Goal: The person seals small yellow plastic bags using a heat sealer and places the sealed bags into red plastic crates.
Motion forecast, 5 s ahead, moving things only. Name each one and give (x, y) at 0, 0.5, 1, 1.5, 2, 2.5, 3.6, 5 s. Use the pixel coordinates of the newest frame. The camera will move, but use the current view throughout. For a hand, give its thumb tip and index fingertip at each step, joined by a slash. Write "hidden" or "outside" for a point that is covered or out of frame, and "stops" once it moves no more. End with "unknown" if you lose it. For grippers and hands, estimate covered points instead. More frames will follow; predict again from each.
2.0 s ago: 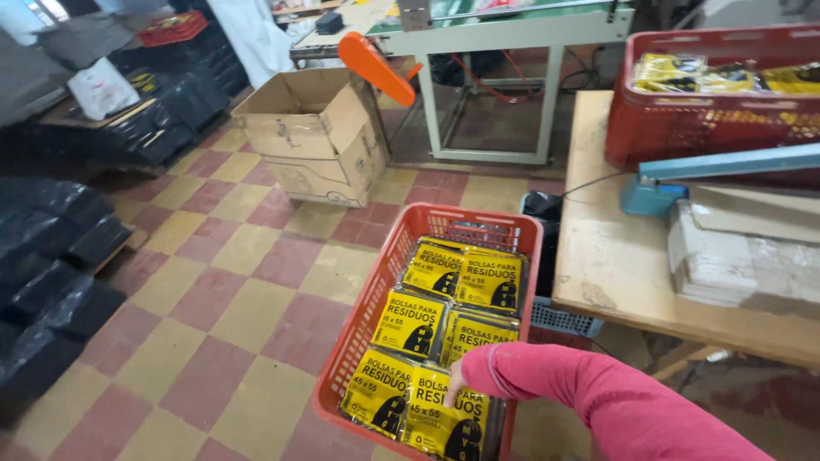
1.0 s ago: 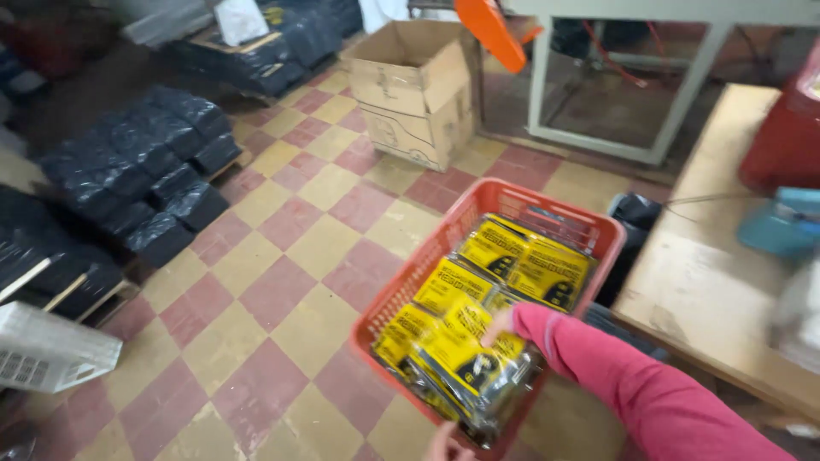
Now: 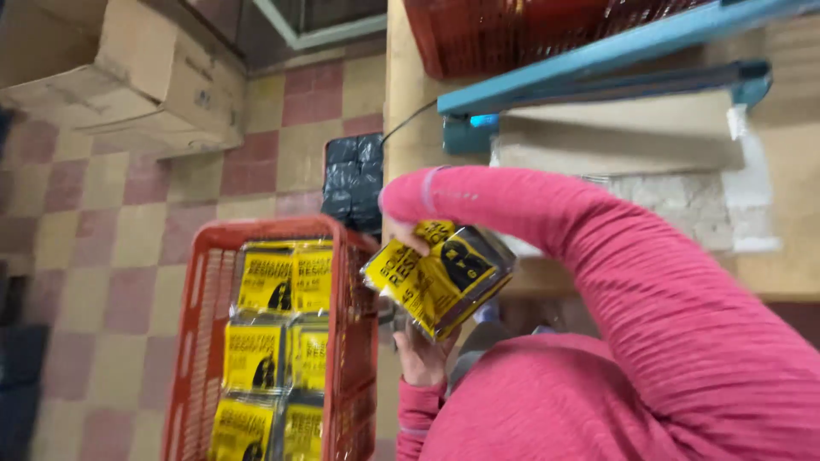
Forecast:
stack of yellow bag packets: (436, 273) (443, 195) (433, 193) stops
yellow bag packet: hidden hidden hidden (427, 204) (426, 195) (472, 180) (526, 166) (542, 139)
yellow bag packet: hidden hidden hidden (442, 191) (479, 180) (592, 183) (625, 174) (643, 134)
left hand: (391, 334)/(415, 300) (413, 237)/(399, 224) (423, 172)/(409, 163) (406, 193)/(394, 181) (375, 174)/(382, 168) (448, 162)/(446, 151) (482, 144)/(470, 139) (573, 158)/(561, 114)
right hand: (428, 255)/(409, 257) (408, 210)/(400, 204) (443, 217)/(446, 183) (469, 187)/(477, 165) (529, 147)/(523, 146) (652, 132)/(659, 120) (683, 103)/(692, 94) (628, 122)/(635, 85)

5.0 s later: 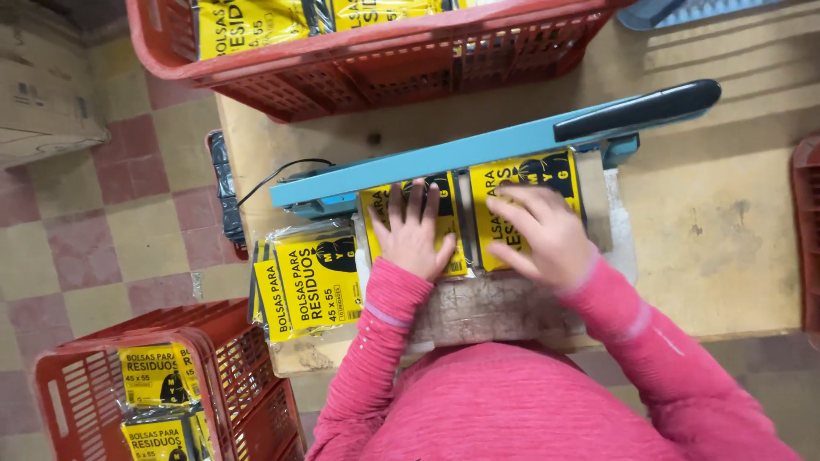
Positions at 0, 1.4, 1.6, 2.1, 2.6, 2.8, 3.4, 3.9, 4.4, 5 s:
blue heat sealer arm: (497, 147) (453, 157) (455, 156) (451, 163) (475, 137) stops
yellow bag packet: (413, 224) (407, 224) (407, 224) (411, 215) (417, 223) (411, 252) (540, 294) (711, 243) (701, 264) (701, 264)
yellow bag packet: (525, 209) (524, 210) (524, 210) (524, 210) (521, 198) (507, 189) (563, 268) hidden hidden hidden
left hand: (453, 236)/(433, 187) (477, 301)/(476, 269) (421, 259)/(399, 238) (400, 225)/(356, 205) (395, 229)/(379, 220) (387, 256)/(375, 239) (451, 270)/(434, 254) (294, 235)/(274, 234) (316, 248)/(291, 234) (306, 283)/(291, 273)
right hand: (493, 243)/(497, 198) (522, 118)/(540, 112) (523, 119)/(544, 113) (543, 104)/(549, 100) (536, 196)/(595, 162) (521, 201)/(537, 177) (562, 296)/(580, 254) (760, 240)/(747, 238) (580, 247)/(599, 234) (510, 274)/(530, 255)

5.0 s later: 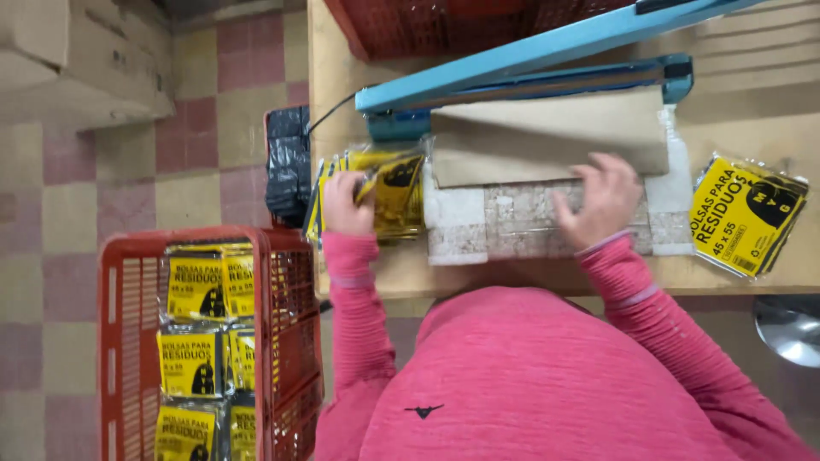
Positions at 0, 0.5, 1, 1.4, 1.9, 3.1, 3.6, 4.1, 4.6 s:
blue heat sealer arm: (557, 46) (557, 46) (557, 46) (557, 46) (557, 46) (537, 62) (512, 85) (514, 84) (510, 75)
yellow bag packet: (388, 190) (488, 229) (485, 166) (469, 157) (474, 143) stops
yellow bag packet: hidden (492, 201) (580, 159) (579, 147) (578, 135) stops
left hand: (369, 186)/(359, 172) (441, 210)/(443, 210) (443, 113)/(447, 117) (424, 125)/(406, 113) (509, 166)/(493, 124) (541, 186)/(532, 141) (539, 193)/(535, 148) (471, 165)/(451, 138) (461, 157)/(415, 130)
right hand: (559, 191)/(581, 171) (543, 190)/(528, 187) (633, 108)/(625, 109) (616, 101)/(641, 66) (541, 164)/(558, 114) (585, 27)/(618, 17) (578, 57)/(597, 52) (579, 56)/(596, 53) (606, 16)/(608, 17)

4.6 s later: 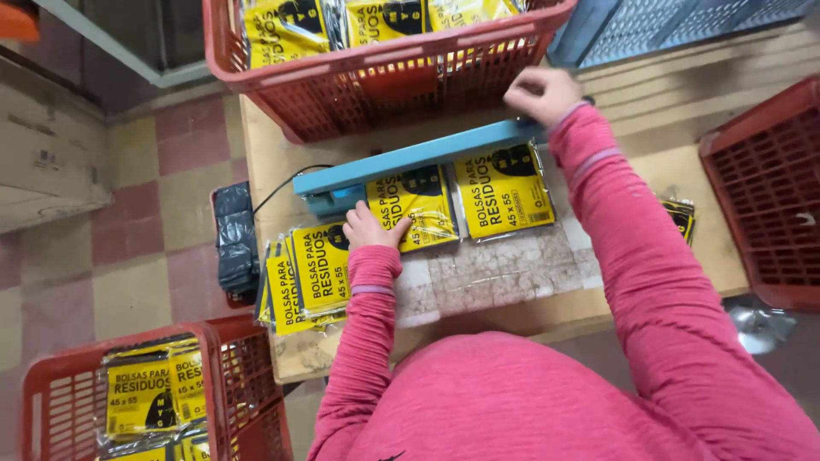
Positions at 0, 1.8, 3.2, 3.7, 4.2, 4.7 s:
blue heat sealer arm: (438, 150) (447, 131) stops
yellow bag packet: (413, 207) (655, 231) (669, 234) stops
yellow bag packet: hidden hidden hidden (436, 248) (444, 273) (449, 269)
yellow bag packet: hidden hidden (437, 281) (426, 292) (334, 278) (327, 270)
left hand: (408, 222)/(361, 203) (317, 253)/(280, 257) (394, 254)/(385, 242) (387, 264)/(376, 258) (302, 261)/(287, 259) (398, 257)/(396, 255)
right hand: (508, 95)/(511, 95) (667, 214)/(656, 209) (489, 231)/(489, 229) (479, 230)/(486, 224) (479, 230)/(487, 226) (498, 248)/(508, 245)

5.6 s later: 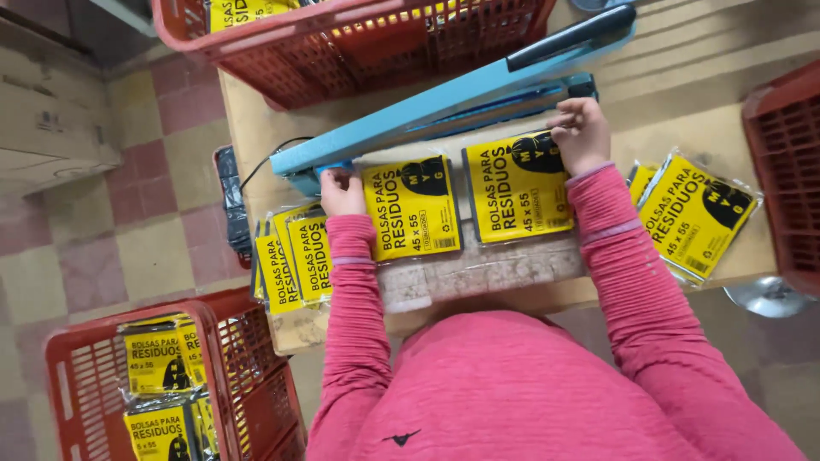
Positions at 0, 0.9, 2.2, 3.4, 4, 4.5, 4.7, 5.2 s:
blue heat sealer arm: (455, 96) (455, 96) (437, 123) (427, 124) (432, 114) stops
yellow bag packet: (410, 207) (400, 191) (399, 191) (399, 191) (404, 193) (390, 223) (419, 215) (654, 200)
yellow bag packet: (519, 187) (504, 172) (500, 167) (500, 167) (493, 171) (468, 195) (477, 205) hidden
left hand: (355, 171)/(348, 174) (445, 208)/(416, 166) (478, 219)/(455, 175) (400, 206)/(347, 180) (381, 198)/(362, 186) (369, 212)/(364, 190) (389, 213)/(386, 190) (391, 231)/(379, 222)
right hand: (552, 129)/(559, 110) (482, 190)/(480, 148) (499, 77)/(523, 69) (496, 80)/(517, 73) (514, 156)/(554, 127) (490, 180)/(505, 175) (481, 208)/(493, 208) (697, 233)/(704, 233)

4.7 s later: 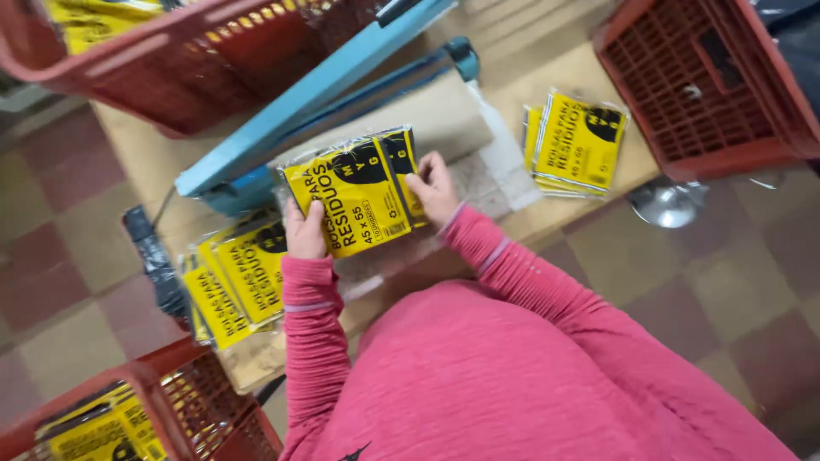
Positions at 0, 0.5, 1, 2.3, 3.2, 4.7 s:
yellow bag packet: (348, 196) (551, 136) (572, 141) (582, 148) stops
yellow bag packet: (256, 266) (256, 266) (275, 258) (411, 236) (366, 237) (334, 191)
yellow bag packet: hidden hidden hidden (388, 188) (452, 170) (468, 159)
left hand: (320, 205)/(311, 184) (326, 220)/(311, 215) (244, 247)/(217, 248) (367, 239)/(363, 238) (316, 206)/(310, 201) (280, 189)/(265, 196)
right hand: (408, 180)/(419, 177) (593, 152)/(599, 150) (595, 131)/(608, 118) (409, 162)/(405, 156) (458, 110)/(458, 108) (348, 128)/(352, 120)

